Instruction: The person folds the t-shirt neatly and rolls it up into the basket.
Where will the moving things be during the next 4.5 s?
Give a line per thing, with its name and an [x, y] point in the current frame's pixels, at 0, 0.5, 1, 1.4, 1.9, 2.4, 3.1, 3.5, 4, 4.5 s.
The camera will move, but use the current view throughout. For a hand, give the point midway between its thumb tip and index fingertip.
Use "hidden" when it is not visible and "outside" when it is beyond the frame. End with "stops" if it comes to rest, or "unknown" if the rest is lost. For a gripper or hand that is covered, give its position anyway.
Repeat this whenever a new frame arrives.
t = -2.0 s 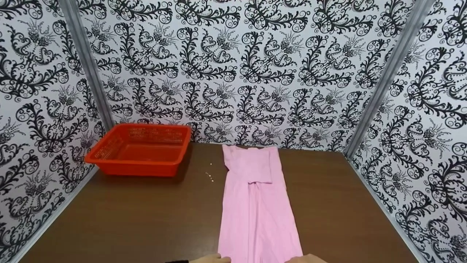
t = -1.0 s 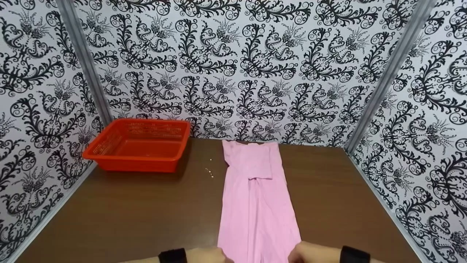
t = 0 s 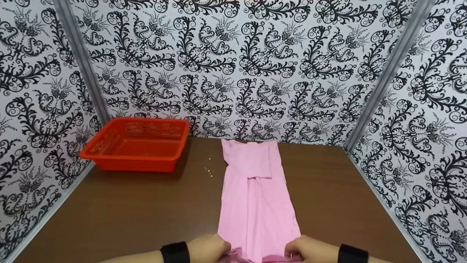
pink t-shirt: [257, 202] [257, 201] [257, 201] [257, 202] [256, 198] [256, 196] [256, 188] stops
left hand: [229, 262] [235, 261] outside outside [230, 235] [234, 243] [234, 226] [228, 215] [243, 223] [236, 227]
right hand: outside [286, 257] outside outside [287, 240] [282, 246] [283, 226] [283, 214] [280, 223] [282, 223]

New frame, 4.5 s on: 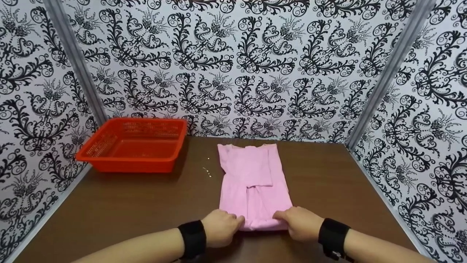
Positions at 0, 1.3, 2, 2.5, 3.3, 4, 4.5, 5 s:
pink t-shirt: [254, 189] [254, 188] [253, 189] [254, 189] [253, 199] [253, 207] [256, 205] [254, 202]
left hand: [235, 229] [239, 226] [238, 211] [236, 222] [241, 224] [240, 224] [245, 213] [240, 222]
right hand: [282, 224] [277, 220] [276, 212] [273, 219] [274, 222] [274, 223] [273, 212] [274, 216]

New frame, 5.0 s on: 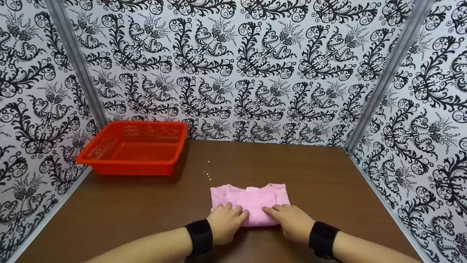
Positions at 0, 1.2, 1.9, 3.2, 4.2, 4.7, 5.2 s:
pink t-shirt: [254, 205] [253, 212] [256, 215] [253, 211] [211, 166] [192, 155] [171, 149]
left hand: [240, 225] [242, 220] [237, 215] [229, 210] [193, 167] [177, 155] [156, 148]
right hand: [274, 219] [269, 214] [268, 210] [271, 211] [233, 165] [214, 154] [194, 148]

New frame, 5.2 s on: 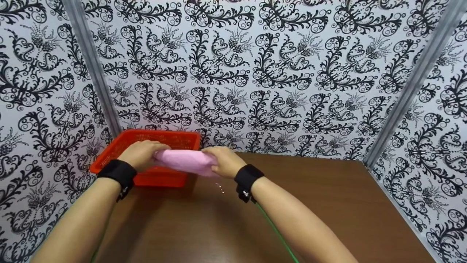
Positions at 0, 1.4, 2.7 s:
pink t-shirt: [185, 161] [162, 160] [153, 169]
left hand: [169, 160] [141, 155] [129, 168]
right hand: [208, 161] [181, 161] [176, 175]

